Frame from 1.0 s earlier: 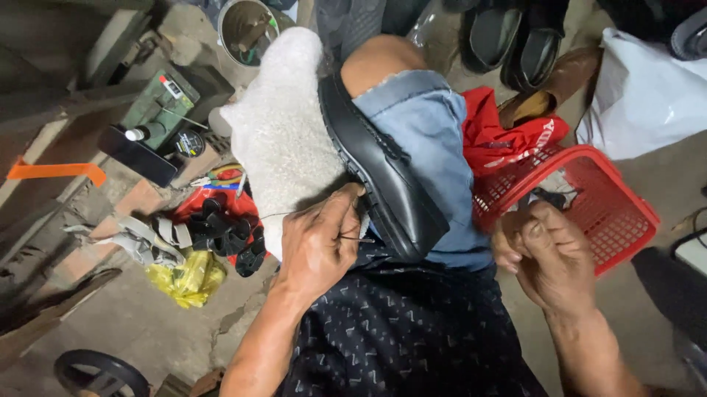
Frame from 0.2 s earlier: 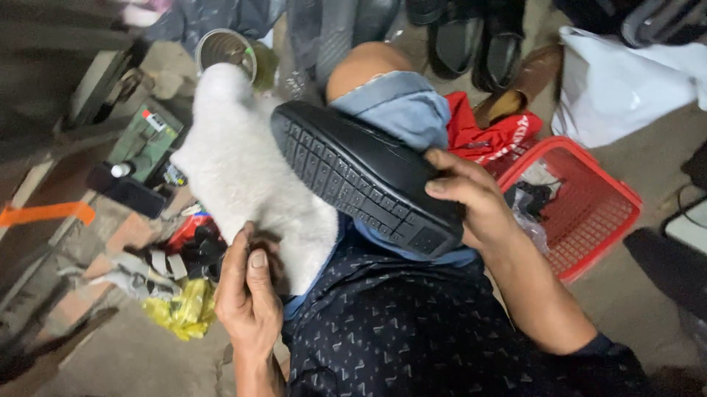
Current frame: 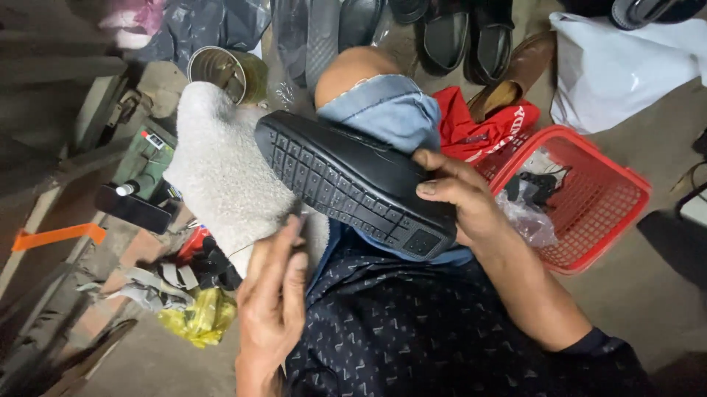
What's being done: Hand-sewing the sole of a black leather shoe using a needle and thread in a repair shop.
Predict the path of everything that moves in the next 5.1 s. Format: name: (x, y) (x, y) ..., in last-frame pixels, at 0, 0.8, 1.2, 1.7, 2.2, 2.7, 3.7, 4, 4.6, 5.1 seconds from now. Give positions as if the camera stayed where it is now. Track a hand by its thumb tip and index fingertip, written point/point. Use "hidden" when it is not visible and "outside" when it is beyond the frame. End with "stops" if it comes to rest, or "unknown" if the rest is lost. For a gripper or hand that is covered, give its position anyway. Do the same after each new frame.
black leather loafer: (356, 182) (357, 180) (346, 186) (330, 195) (332, 189) (305, 191) (303, 196) (312, 204) (322, 205) (321, 215)
metal sewing needle awl: (300, 218) (348, 216) (331, 223) (329, 231) (340, 224) (283, 229) (273, 224) (278, 222) (286, 224) (237, 253)
thin dark thread: hidden (266, 230) (266, 230) (266, 230) (266, 230) (266, 230) (266, 230) (266, 230) (284, 238) (273, 238)
left hand: (303, 260)/(295, 222) (323, 267)/(333, 232) (300, 276)/(315, 242) (305, 268)/(320, 237) (318, 256)/(338, 224) (273, 246)/(274, 230) (265, 227)/(276, 225) (273, 230)/(286, 223) (285, 227)/(291, 223) (278, 262)/(243, 261)
right hand: (429, 191)/(409, 167) (413, 206)/(409, 198) (389, 219)/(395, 216) (354, 262)/(367, 252) (357, 263)/(367, 241) (405, 239)/(396, 216) (342, 235)/(328, 231) (341, 227)/(313, 232) (333, 230)/(312, 206) (354, 224)/(327, 210)

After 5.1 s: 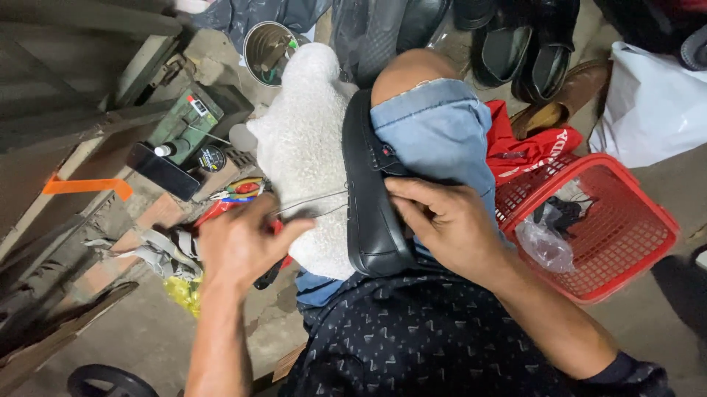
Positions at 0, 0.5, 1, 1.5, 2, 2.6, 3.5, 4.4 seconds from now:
black leather loafer: (373, 185) (381, 185) (380, 182) (380, 183) (384, 187) (379, 182) (379, 185) (394, 183)
metal sewing needle awl: (276, 210) (245, 206) (334, 216) (344, 214) (354, 212) hidden hidden hidden
thin dark thread: (315, 202) (323, 213) (324, 188) (323, 219) (344, 200) (318, 214) (331, 210) (288, 229)
left hand: (316, 226)/(278, 220) (263, 216)/(290, 240) (340, 219)/(344, 211) (324, 281)/(305, 310) (347, 207)/(338, 205) (286, 296)/(281, 296) (337, 228)/(318, 185) (354, 212)/(372, 199)
right hand: (405, 200)/(383, 180) (479, 251)/(462, 252) (425, 232)/(416, 193) (414, 211)/(407, 206) (552, 204)/(564, 200) (420, 205)/(405, 176) (497, 230)/(501, 241) (455, 233)/(442, 237)

